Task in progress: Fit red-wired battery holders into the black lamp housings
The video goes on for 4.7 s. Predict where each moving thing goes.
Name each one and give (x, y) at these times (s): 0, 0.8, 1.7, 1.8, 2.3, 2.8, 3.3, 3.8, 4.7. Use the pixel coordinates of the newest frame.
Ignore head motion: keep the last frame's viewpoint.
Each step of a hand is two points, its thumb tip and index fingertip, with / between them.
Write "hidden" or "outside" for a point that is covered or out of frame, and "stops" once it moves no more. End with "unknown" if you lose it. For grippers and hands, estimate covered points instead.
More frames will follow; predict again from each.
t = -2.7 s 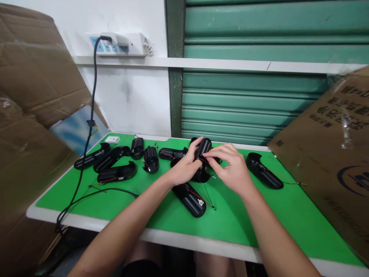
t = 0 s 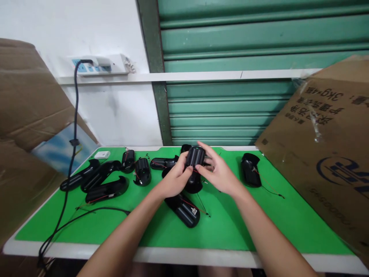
black lamp housing with red-wired battery holder: (195, 165) (197, 163) (230, 162) (259, 150) (231, 163) (233, 170) (223, 172) stops
black lamp housing with red-wired battery holder: hidden hidden hidden (202, 158) (202, 158) (202, 158) (197, 156) (203, 144) (186, 165)
left hand: (193, 165)/(195, 152) (191, 165)/(194, 152) (197, 163)/(193, 146) (194, 160)/(189, 144) (199, 169)/(198, 155) (202, 188)/(200, 169) (202, 188)/(203, 167) (189, 169)/(198, 165) (192, 163)/(196, 155)
right hand: (196, 166)/(197, 142) (193, 166)/(195, 142) (205, 157)/(202, 139) (228, 145)/(229, 128) (228, 155)/(226, 142) (239, 161)/(231, 152) (204, 162)/(200, 147) (209, 154)/(212, 135) (206, 152)/(210, 146)

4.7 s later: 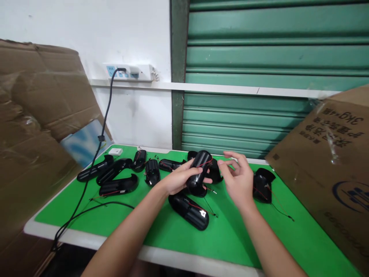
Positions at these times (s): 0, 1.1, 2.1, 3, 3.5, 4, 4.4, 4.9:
black lamp housing with red-wired battery holder: (199, 171) (199, 170) (199, 173) (198, 171) (201, 172) (207, 174) (205, 174) (196, 176)
left hand: (205, 170)/(208, 162) (201, 160)/(208, 159) (201, 163)/(207, 155) (199, 165)/(206, 154) (201, 174)/(206, 156) (203, 173)/(208, 161) (204, 172)/(207, 162) (204, 174)/(207, 165)
right hand: (220, 160)/(223, 155) (211, 162)/(213, 162) (206, 171)/(208, 155) (206, 170)/(206, 165) (207, 173)/(205, 170) (210, 169)/(209, 152) (205, 174)/(207, 152) (202, 174)/(205, 154)

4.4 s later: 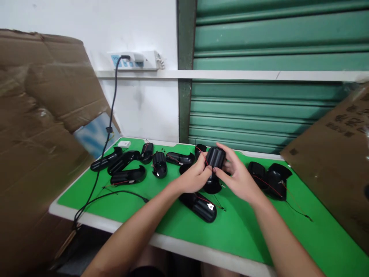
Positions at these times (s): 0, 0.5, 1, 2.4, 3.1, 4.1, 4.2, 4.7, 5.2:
black lamp housing with red-wired battery holder: (214, 167) (200, 169) (220, 166) (249, 164) (263, 168) stops
black lamp housing with red-wired battery holder: (222, 167) (222, 167) (222, 167) (222, 167) (225, 159) (232, 154) (221, 160) (200, 143) (181, 171)
left hand: (212, 165)/(216, 155) (211, 167)/(215, 158) (211, 164)/(216, 157) (213, 173)/(215, 172) (211, 173)/(215, 172) (197, 147)/(204, 147) (199, 147)/(210, 155) (204, 154)/(189, 136) (197, 150)/(211, 160)
right hand: (213, 168)/(215, 145) (210, 167)/(213, 147) (212, 168)/(215, 146) (248, 158)/(243, 151) (211, 165)/(219, 155) (234, 161)/(228, 147) (228, 169)/(219, 153) (210, 163)/(208, 149) (217, 167)/(212, 155)

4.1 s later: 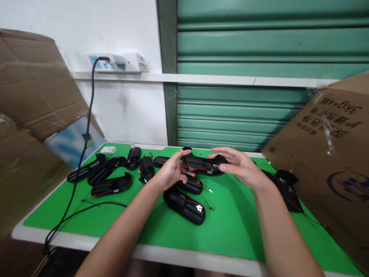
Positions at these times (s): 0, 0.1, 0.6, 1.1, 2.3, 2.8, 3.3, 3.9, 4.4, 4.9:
black lamp housing with red-wired battery holder: (203, 165) (198, 169) (184, 151) (186, 176) (187, 168) (183, 163) (191, 170) stops
left hand: (184, 151)/(191, 150) (185, 152)/(197, 158) (191, 157)/(175, 140) (183, 155)/(197, 164) (198, 160)/(196, 163) (194, 161)/(189, 153) (197, 173)/(200, 156) (196, 170)/(196, 147) stops
right hand: (218, 163)/(213, 149) (212, 172)/(204, 156) (195, 167)/(195, 152) (203, 171)/(199, 159) (205, 159)/(204, 156) (198, 166)/(197, 163) (199, 160)/(195, 157) (197, 165)/(200, 148) (198, 165)/(199, 149) (197, 165)/(198, 153)

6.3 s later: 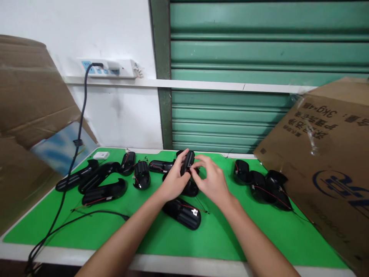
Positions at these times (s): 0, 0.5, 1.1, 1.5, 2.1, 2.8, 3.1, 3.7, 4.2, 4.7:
right hand: (194, 168)/(193, 158) (194, 171)/(189, 162) (194, 168)/(195, 159) (193, 170)/(188, 167) (192, 167)/(196, 161) (193, 170)/(195, 167) (194, 168)/(198, 167) (192, 169)/(198, 167) (192, 169)/(197, 168) (192, 169)/(194, 171)

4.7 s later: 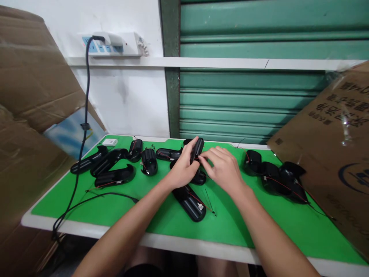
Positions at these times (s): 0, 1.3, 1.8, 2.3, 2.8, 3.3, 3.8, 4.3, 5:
left hand: (197, 161)/(198, 137) (198, 162)/(200, 141) (198, 165)/(201, 139) (199, 161)/(201, 138) (198, 158)/(200, 139) (197, 163)/(202, 144) (194, 161)/(200, 144) (197, 163)/(201, 141) (200, 159)/(203, 140)
right hand: (201, 157)/(202, 159) (200, 159)/(198, 161) (200, 159)/(199, 161) (208, 150)/(210, 136) (202, 158)/(203, 153) (201, 162)/(203, 165) (197, 160)/(197, 163) (199, 159)/(198, 163) (206, 155)/(208, 133)

